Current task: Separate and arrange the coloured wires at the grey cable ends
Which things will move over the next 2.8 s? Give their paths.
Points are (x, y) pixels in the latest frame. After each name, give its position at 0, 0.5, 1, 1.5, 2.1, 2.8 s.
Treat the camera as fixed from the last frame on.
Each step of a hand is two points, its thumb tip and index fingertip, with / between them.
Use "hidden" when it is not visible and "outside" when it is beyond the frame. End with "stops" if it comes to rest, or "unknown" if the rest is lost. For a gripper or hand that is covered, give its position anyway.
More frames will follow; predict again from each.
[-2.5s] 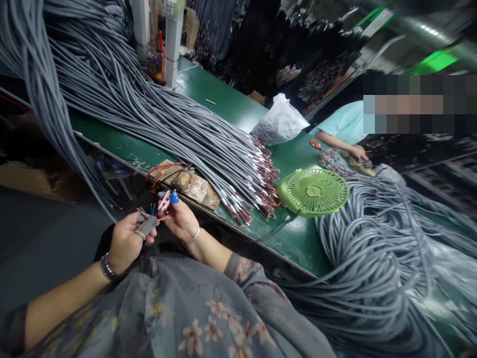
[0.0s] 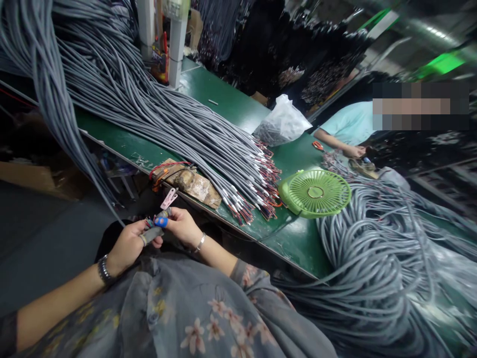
grey cable with coloured wire ends: (150, 223) (147, 219) (150, 222) (149, 221) (152, 210) (146, 218)
left hand: (161, 230)/(158, 238) (159, 225)/(154, 231) (164, 230)/(158, 239) (160, 229)/(156, 235) (162, 217)/(157, 220) (161, 226)/(155, 227)
right hand: (149, 223)/(158, 221) (154, 220)/(164, 221) (151, 226)/(158, 221) (171, 201)/(170, 210) (174, 183)/(163, 199) (170, 185)/(163, 202)

